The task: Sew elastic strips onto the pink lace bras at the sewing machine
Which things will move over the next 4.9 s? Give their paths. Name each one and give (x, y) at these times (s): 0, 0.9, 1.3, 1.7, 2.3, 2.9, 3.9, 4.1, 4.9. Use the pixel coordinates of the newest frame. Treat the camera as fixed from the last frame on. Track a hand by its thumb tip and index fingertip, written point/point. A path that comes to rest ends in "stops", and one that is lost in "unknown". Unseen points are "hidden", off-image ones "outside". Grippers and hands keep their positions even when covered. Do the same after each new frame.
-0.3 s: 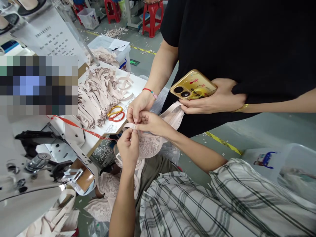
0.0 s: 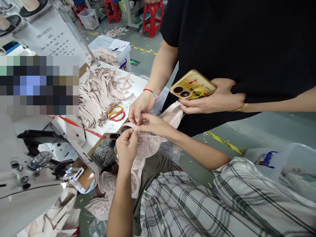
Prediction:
pink lace bra with straps: (150, 144) (144, 147) (145, 145) (147, 144) (151, 138) (152, 132) (150, 134) (148, 136) (171, 136)
left hand: (136, 131)/(138, 134) (135, 132)/(136, 133) (135, 130)/(136, 132) (137, 132)/(139, 135) (136, 129)/(138, 130) (136, 127)/(138, 128) (134, 125)/(137, 126) (133, 124)/(136, 126) (140, 123)/(141, 125)
right hand: (137, 130)/(137, 124) (137, 130)/(139, 126) (137, 129)/(139, 125) (137, 129)/(142, 125) (140, 127)/(141, 126) (138, 124)/(140, 124) (135, 122)/(138, 123) (136, 121)/(138, 121) (149, 185)/(149, 185)

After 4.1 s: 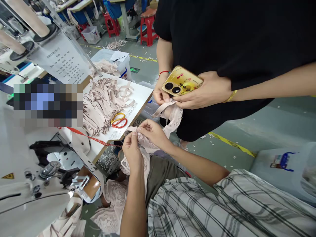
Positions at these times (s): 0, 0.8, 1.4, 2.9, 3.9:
pink lace bra with straps: (149, 143) (171, 142) (162, 140) (137, 170) (135, 160)
pink lace bra: (113, 207) (113, 207) (113, 207) hidden outside
left hand: (136, 131)/(139, 132) (143, 130)/(144, 131) (143, 131)/(145, 131) unknown
right hand: (139, 127)/(141, 127) (156, 192)/(155, 192) (155, 192)/(154, 192) (142, 155)/(143, 156) (106, 215)/(106, 208)

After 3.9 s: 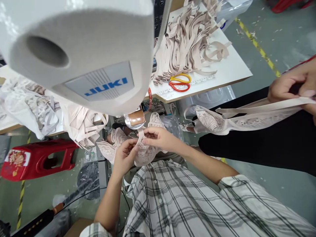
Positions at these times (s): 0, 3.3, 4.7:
pink lace bra: (146, 149) (145, 61) (155, 92)
left hand: (138, 146)/(139, 143) (145, 129)/(140, 113) (125, 121)/(126, 126)
right hand: (141, 142)/(139, 138) (136, 97)/(128, 94) (133, 97)/(129, 95)

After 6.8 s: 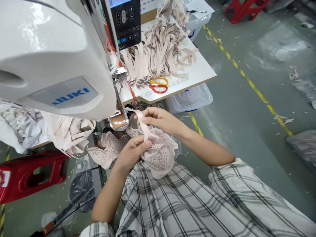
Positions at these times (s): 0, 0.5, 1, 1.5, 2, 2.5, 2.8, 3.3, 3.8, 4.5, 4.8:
pink lace bra: (157, 151) (144, 140) (136, 137) (138, 140) (136, 144) (135, 138) (135, 136) (134, 136) (133, 137) (133, 140) (132, 140)
left hand: (152, 142)/(159, 139) (136, 148)/(134, 152) (108, 141)/(107, 138) (135, 142)/(134, 136) (127, 143)/(131, 140) (125, 145)/(128, 144) (126, 145)/(126, 148) (125, 144)/(125, 147) (126, 139)/(128, 139) (126, 138)/(129, 137) (126, 136)/(128, 135)
right hand: (142, 120)/(141, 121) (165, 101)/(171, 103) unknown

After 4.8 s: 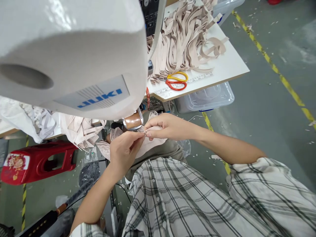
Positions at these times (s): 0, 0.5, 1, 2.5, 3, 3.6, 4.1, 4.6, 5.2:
pink lace bra: (150, 143) (149, 143) (145, 135) (146, 130) (147, 130) (148, 129) (149, 127) (146, 127) (126, 167)
left hand: (143, 137)/(144, 137) (141, 134)/(140, 137) (125, 132)/(134, 125) (131, 130)/(133, 121) (130, 130)/(130, 120) (130, 130)/(131, 119) (129, 129)/(132, 120) (128, 129)/(129, 121) (118, 158)/(125, 160)
right hand: (148, 135)/(147, 139) (145, 134)/(143, 135) (137, 118)/(141, 124) unknown

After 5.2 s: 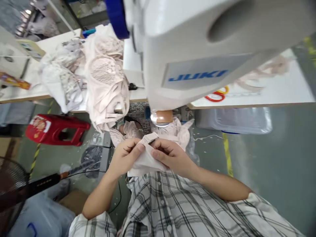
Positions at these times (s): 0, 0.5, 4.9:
pink lace bra: (149, 155) (142, 147) (147, 149)
left hand: (144, 144)/(147, 149) (133, 138)/(134, 140) (135, 141)/(140, 146)
right hand: (152, 152)/(154, 155) (140, 130)/(142, 132) unknown

